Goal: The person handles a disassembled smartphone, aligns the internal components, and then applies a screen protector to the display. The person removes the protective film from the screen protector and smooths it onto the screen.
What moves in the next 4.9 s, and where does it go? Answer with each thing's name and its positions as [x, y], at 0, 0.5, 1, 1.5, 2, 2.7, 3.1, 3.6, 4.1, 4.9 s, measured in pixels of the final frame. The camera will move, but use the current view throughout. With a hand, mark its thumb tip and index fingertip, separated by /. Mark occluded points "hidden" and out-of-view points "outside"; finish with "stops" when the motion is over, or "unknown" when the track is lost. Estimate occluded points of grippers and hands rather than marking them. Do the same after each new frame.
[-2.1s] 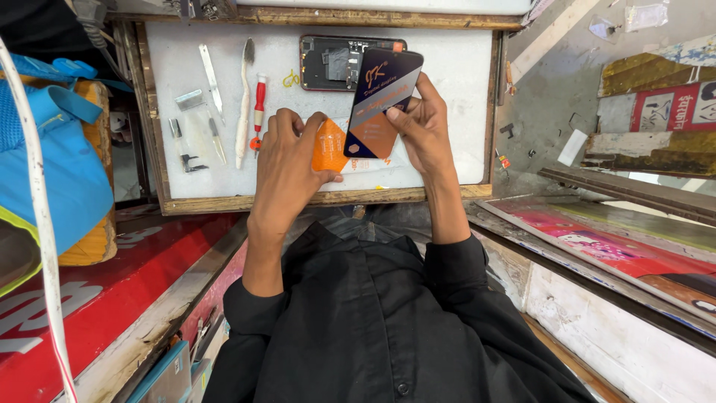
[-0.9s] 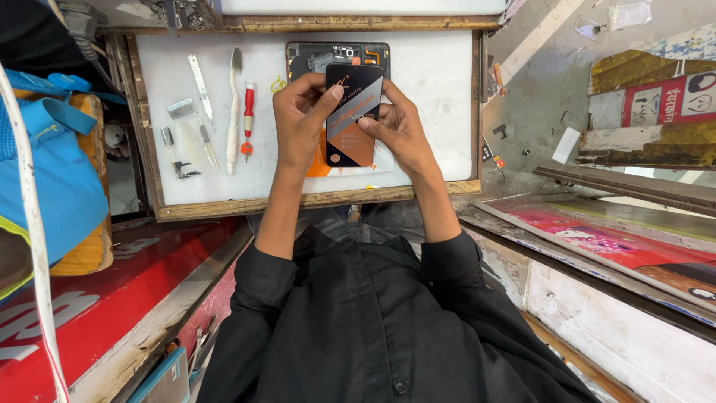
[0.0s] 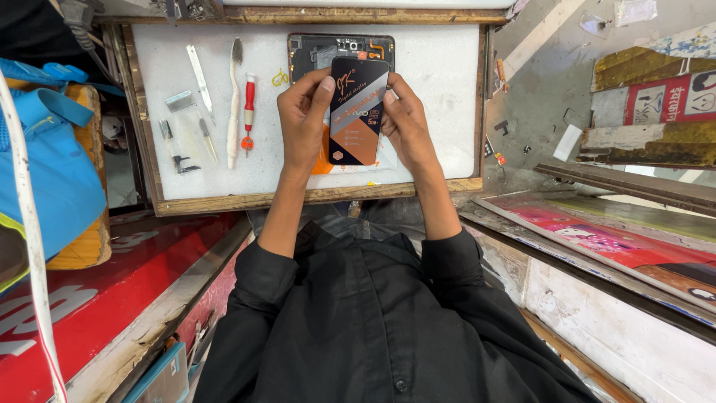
left hand: [331, 82]/[341, 73] [330, 84]/[340, 76] [334, 72]/[341, 60] [354, 83]/[348, 81] [353, 168]/[349, 160] [351, 170]/[346, 162] [345, 110]/[336, 78] [322, 116]/[318, 89] [331, 153]/[331, 133] [338, 158]/[336, 135]
right hand: [388, 92]/[369, 82] [387, 91]/[367, 79] [360, 128]/[366, 74] [354, 136]/[363, 76] [357, 134]/[372, 72] [358, 129]/[372, 72] [354, 133]/[369, 69] [356, 135]/[371, 68] [385, 102]/[376, 71] [400, 90]/[372, 73]

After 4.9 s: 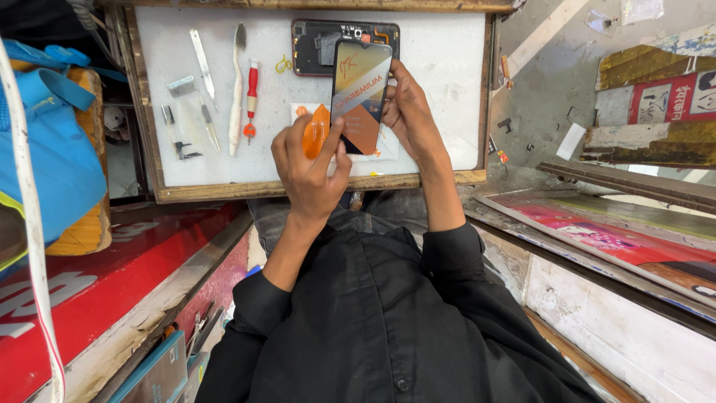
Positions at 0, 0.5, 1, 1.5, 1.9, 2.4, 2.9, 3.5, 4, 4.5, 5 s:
right hand: [405, 78]/[375, 61] [407, 78]/[376, 61] [413, 74]/[377, 61] [418, 74]/[374, 66] stops

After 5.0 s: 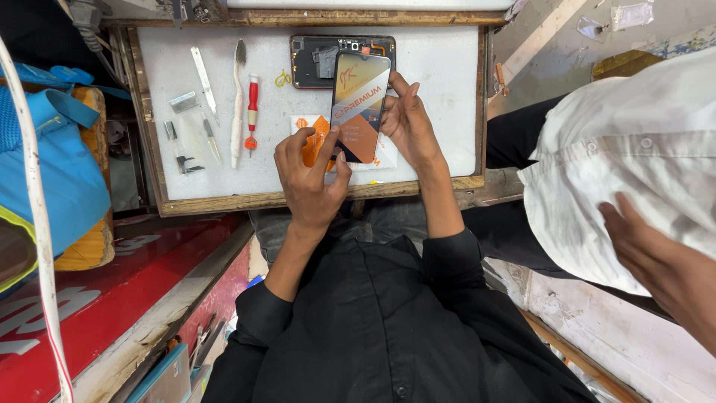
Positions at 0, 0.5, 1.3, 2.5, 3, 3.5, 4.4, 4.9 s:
left hand: [340, 157]/[335, 128] [340, 156]/[334, 129] [344, 158]/[338, 130] [343, 158]/[338, 128] [378, 144]/[350, 97] [368, 145]/[353, 97] stops
right hand: [418, 84]/[373, 73] [418, 85]/[373, 74] [418, 82]/[373, 71] [418, 84]/[372, 74] [384, 113]/[374, 75] [373, 121]/[364, 83] [371, 125]/[362, 87] [370, 127]/[362, 87]

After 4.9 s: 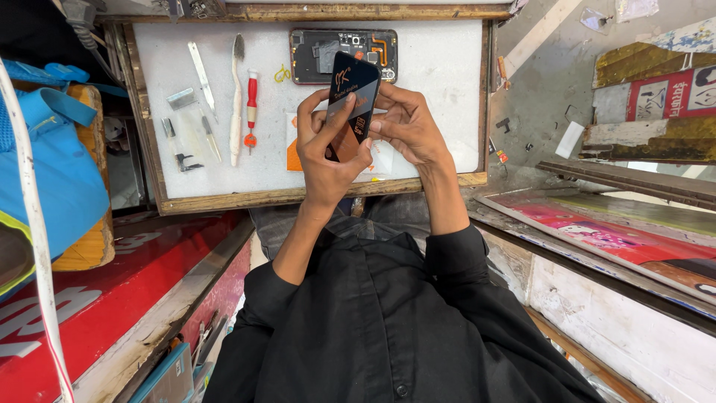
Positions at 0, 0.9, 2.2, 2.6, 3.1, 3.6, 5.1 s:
left hand: [368, 145]/[355, 97] [370, 145]/[355, 97] [339, 166]/[348, 143] [344, 142]/[327, 103] [333, 110]/[320, 85] [342, 174]/[346, 153] [337, 166]/[338, 147]
right hand: [371, 125]/[362, 84] [373, 124]/[364, 87] [397, 92]/[367, 70] [394, 94]/[368, 69] stops

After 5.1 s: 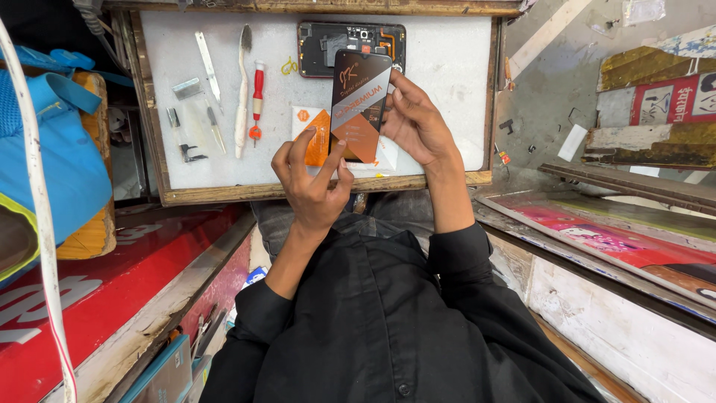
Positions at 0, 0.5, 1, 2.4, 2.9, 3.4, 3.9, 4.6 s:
left hand: [341, 163]/[342, 144] [345, 164]/[343, 140] [358, 158]/[355, 132] [436, 268]/[446, 258] outside [412, 345]/[440, 312] [368, 91]/[367, 48] [361, 114]/[358, 98]

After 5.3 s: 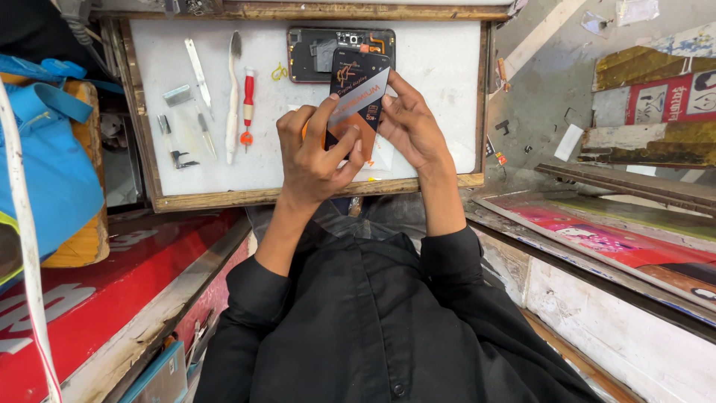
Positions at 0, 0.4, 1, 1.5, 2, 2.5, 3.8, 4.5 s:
left hand: [359, 141]/[357, 127] [348, 99]/[340, 54] [340, 145]/[318, 71] [324, 144]/[321, 121] [338, 172]/[339, 161] [334, 156]/[331, 131] [335, 166]/[336, 154] [332, 163]/[331, 149]

